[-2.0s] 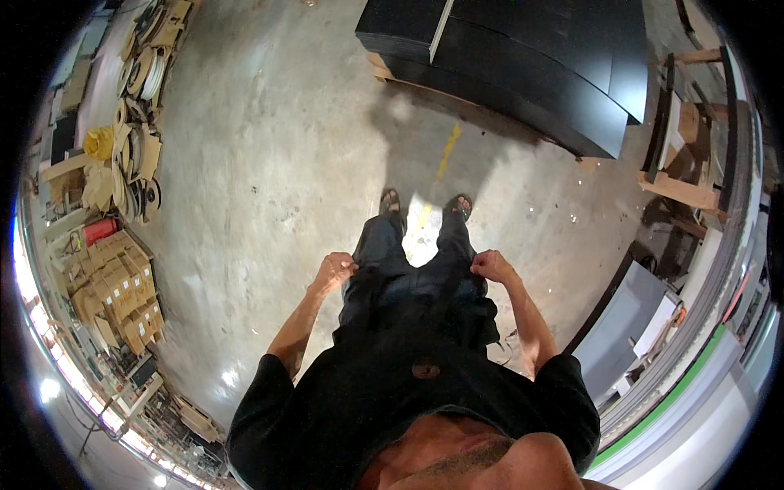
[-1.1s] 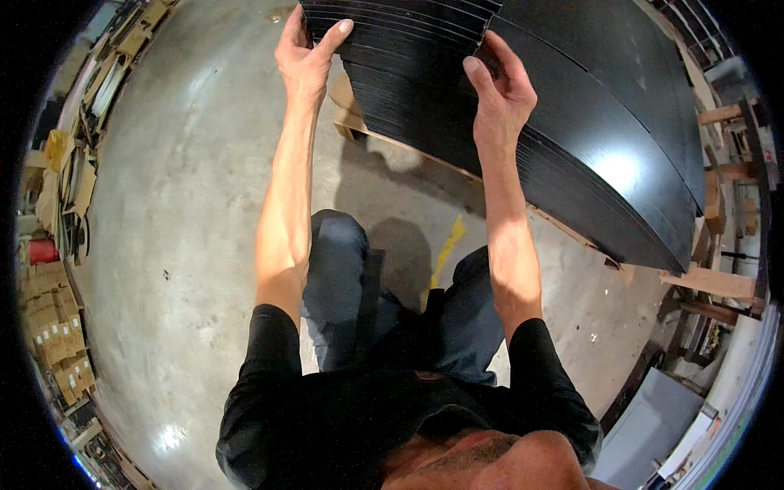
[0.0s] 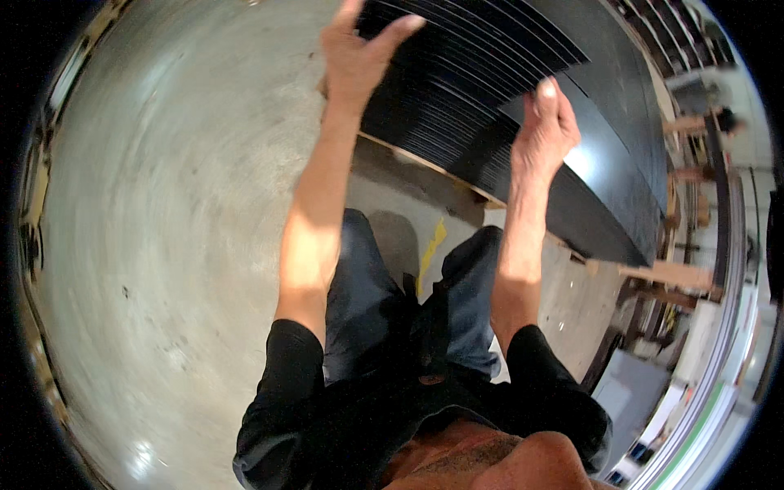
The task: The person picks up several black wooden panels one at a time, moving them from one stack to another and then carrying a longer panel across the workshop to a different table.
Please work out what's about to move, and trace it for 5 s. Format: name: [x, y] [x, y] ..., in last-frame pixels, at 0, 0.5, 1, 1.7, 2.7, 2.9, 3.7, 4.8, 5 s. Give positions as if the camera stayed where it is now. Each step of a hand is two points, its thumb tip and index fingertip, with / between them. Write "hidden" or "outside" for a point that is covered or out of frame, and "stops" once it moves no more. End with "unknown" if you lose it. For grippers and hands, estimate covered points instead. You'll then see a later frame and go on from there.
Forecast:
left hand: [423, 17]/outside [420, 38]/[389, 1] [414, 18]/outside [404, 19]/outside [422, 5]/outside [415, 16]/outside [415, 20]/outside [427, 10]/[393, 3] [415, 14]/[386, 5]
right hand: [546, 89]/[546, 80] [553, 105]/[566, 93] [541, 104]/[554, 91] [552, 95]/[554, 93] [533, 89]/[545, 79] stops

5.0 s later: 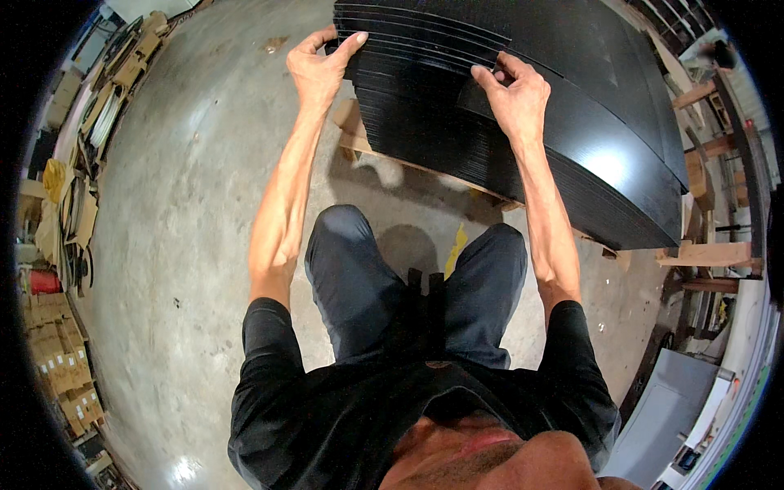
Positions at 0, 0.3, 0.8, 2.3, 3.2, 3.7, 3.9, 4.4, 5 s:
bundle of long black wooden panels: [429, 15] [429, 15] outside [428, 4] [444, 12] outside outside outside outside
left hand: [361, 37]/[343, 35] [354, 40]/[336, 35] [357, 39]/[340, 38] [397, 54]/[339, 32] [351, 7]/[336, 15] [377, 3]/[361, 27] [380, 3]/[369, 33] [356, 18]/[345, 53] outside/[373, 79]
right hand: [478, 68]/[498, 54] [483, 60]/[498, 53] [497, 46]/[496, 51] [494, 62]/[495, 64] [496, 56]/[501, 66] [497, 30]/[510, 44] [466, 24]/[504, 48] [458, 34]/[484, 72] outside

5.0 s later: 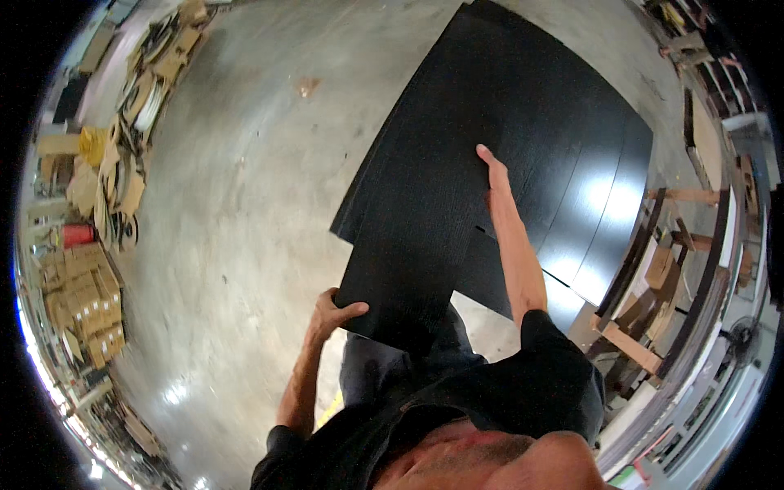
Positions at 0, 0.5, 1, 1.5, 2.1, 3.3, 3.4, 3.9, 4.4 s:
bundle of long black wooden panels: [435, 184] [500, 247] [501, 272] [492, 284] [488, 281] [609, 338] stops
single long black wooden panel: [374, 178] [374, 178] [374, 178] [397, 212] [394, 212] [607, 428] [629, 443] [681, 438] [737, 344]
left hand: [363, 308]/[347, 298] [433, 329]/[412, 310] [429, 308]/[418, 299] [427, 312]/[418, 304] [423, 307]/[415, 301] [463, 412]/[466, 382] [506, 428]/[511, 395] [621, 455]/[630, 418] [703, 306]/[698, 294]
right hand: [478, 148]/[474, 152] [557, 232]/[547, 229] [478, 265]/[477, 260] [410, 238]/[421, 238] [420, 238]/[428, 239] [561, 389]/[558, 375] [593, 404]/[592, 391] [693, 415]/[695, 402] [734, 355]/[735, 350]

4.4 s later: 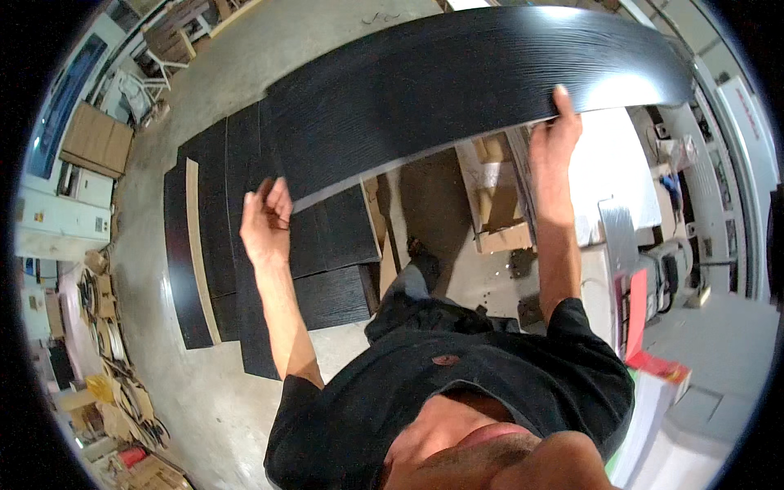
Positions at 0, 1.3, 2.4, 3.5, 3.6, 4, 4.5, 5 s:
bundle of long black wooden panels: [255, 325] [255, 325] [255, 325] [324, 248] [324, 252] [348, 271] [320, 329] [268, 298]
single long black wooden panel: [472, 83] [549, 6] hidden hidden hidden hidden hidden hidden
left hand: [251, 198]/[269, 185] [385, 130]/[381, 138] [383, 390]/[382, 385] [269, 361]/[278, 359] [269, 359]/[277, 355] [260, 390]/[264, 387] [229, 435]/[236, 433] [196, 405]/[205, 402]
right hand: [556, 89]/[556, 85] [477, 43]/[468, 43] [394, 305]/[388, 304] [313, 327]/[324, 330] [308, 315]/[321, 318] [291, 251]/[298, 254] [253, 293]/[256, 295] [182, 272]/[190, 275]

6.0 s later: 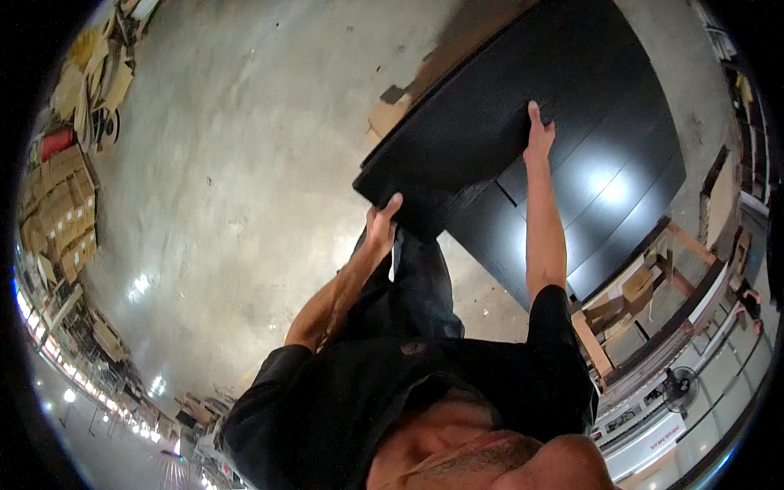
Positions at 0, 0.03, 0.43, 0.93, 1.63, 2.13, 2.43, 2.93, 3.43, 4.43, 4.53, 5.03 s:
bundle of long black wooden panels: [472, 116] [472, 118] [466, 130] [477, 149] [512, 111] [549, 87] [549, 81] [544, 74] [519, 74] [483, 65] [483, 66] [482, 79]
left hand: [399, 196]/[400, 192] [399, 194]/[400, 192] [384, 165]/[352, 134] [408, 182]/[389, 151] [471, 101]/[446, 80] [547, 46]/[513, 34] [558, 48]/[520, 31] [552, 40]/[530, 32] [596, 13]/[595, 5] [609, 10]/[598, 4] [609, 10]/[597, 3] [627, 24]/[632, 19]
right hand: [534, 107]/[548, 117] [531, 105]/[546, 115] [469, 186]/[462, 185] [473, 199]/[458, 195] [537, 148]/[518, 160] [589, 100]/[574, 115] [594, 84]/[578, 97] [583, 88]/[564, 107] [448, 202]/[429, 227] [377, 234]/[370, 219] [380, 234]/[372, 218] [338, 226]/[330, 218]

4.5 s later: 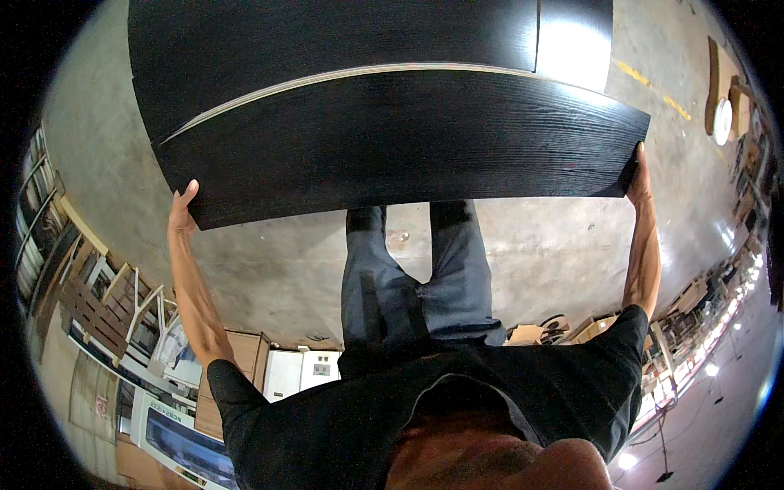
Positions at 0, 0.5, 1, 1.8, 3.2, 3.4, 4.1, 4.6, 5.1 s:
bundle of long black wooden panels: [410, 135] [416, 117] [466, 104] [503, 123] [368, 143] stops
left hand: [195, 181]/[197, 175] [179, 175]/[161, 175] [590, 102]/[572, 61] [587, 123]/[581, 96] [370, 237]/[364, 222] [274, 249]/[269, 255] [233, 298]/[233, 292] [185, 290]/[187, 289] [133, 254]/[136, 253]
right hand: [641, 143]/[621, 138] [643, 183]/[629, 173] [587, 167]/[567, 160] [590, 163]/[568, 157] [438, 280]/[432, 285] [418, 281]/[418, 277] [359, 288]/[360, 282] [234, 285]/[238, 276] [159, 197]/[166, 199]

